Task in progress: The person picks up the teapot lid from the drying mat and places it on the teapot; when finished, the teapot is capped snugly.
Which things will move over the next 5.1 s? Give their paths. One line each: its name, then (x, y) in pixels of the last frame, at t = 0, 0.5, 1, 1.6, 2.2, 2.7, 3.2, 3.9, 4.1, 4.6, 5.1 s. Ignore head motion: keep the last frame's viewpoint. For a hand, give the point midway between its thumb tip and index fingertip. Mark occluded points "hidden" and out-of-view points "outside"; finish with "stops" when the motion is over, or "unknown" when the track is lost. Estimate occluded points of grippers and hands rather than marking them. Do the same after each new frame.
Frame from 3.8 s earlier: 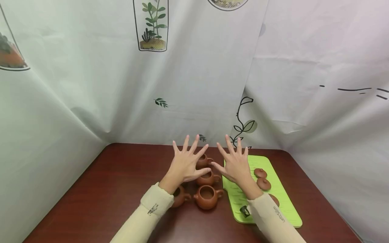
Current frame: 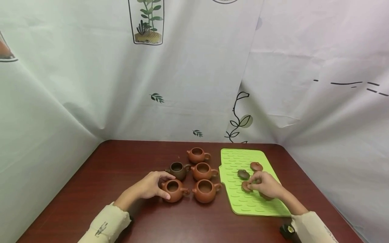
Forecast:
small terracotta teapot lid: (247, 186) (244, 185) (240, 182) (228, 175) (219, 172) (208, 173) (199, 175) (190, 178) (187, 179) (181, 181) (175, 184)
right hand: (246, 188) (242, 186) (238, 184) (226, 176) (216, 173) (206, 174) (197, 177) (186, 180) (183, 181) (177, 184) (171, 186)

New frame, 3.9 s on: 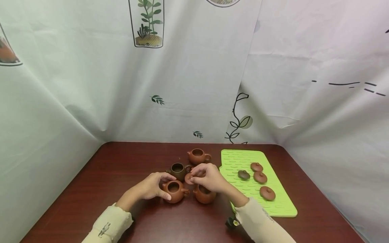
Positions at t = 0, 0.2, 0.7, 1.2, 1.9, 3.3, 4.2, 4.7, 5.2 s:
small terracotta teapot lid: (190, 178) (187, 179) (182, 182) (176, 185) (173, 185) (174, 186) hidden hidden hidden
left hand: (171, 191) (171, 191) (171, 191) (171, 191) (171, 191) (173, 186) (199, 187) (200, 190) (200, 191)
right hand: (187, 180) (184, 181) (178, 184) (172, 186) (169, 187) (192, 182) (222, 177) (240, 179) (257, 183)

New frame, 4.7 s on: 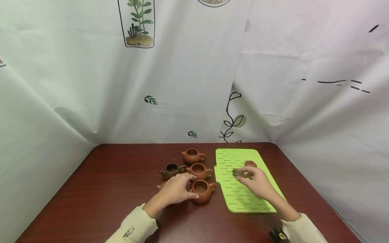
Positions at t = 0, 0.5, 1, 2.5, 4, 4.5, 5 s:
large terracotta teapot lid: (261, 190) (261, 190) (261, 190) (249, 188) (232, 182) (226, 182) (219, 183)
right hand: (235, 177) (251, 181) (258, 189) (249, 188) (232, 183) (225, 183) (218, 184)

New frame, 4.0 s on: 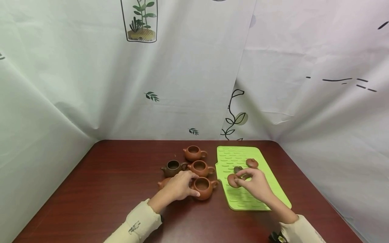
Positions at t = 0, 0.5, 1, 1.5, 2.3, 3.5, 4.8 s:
large terracotta teapot lid: (235, 180) (228, 180) (221, 181) (214, 181) (205, 181) (202, 183) (202, 183)
right hand: (234, 181) (228, 181) (221, 182) (213, 181) (205, 181) (200, 183) (220, 172)

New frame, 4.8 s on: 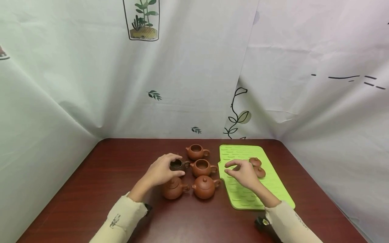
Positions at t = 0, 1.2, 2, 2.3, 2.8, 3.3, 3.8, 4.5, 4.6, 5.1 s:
dark brown teapot lid: hidden (242, 169) (241, 170) (241, 169) (240, 169) (235, 167) (229, 165) (222, 164) (221, 164) (214, 164)
left hand: (180, 167) (171, 167) stops
right hand: (223, 171) (240, 167) (240, 170) (240, 169) (240, 169) (235, 167) (229, 165) (221, 164) (220, 164) (213, 165)

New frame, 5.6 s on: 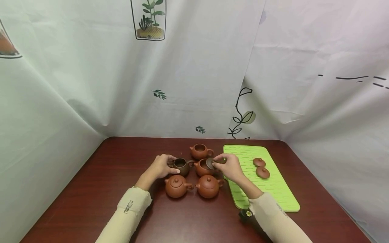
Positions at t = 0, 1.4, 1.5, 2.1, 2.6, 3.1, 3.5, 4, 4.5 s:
dark brown teapot lid: (211, 163) (189, 160) (187, 160) (182, 160) stops
right hand: (210, 165) (187, 160) (186, 160) (180, 159) (178, 160) (176, 161) (176, 161) (184, 159) (197, 163)

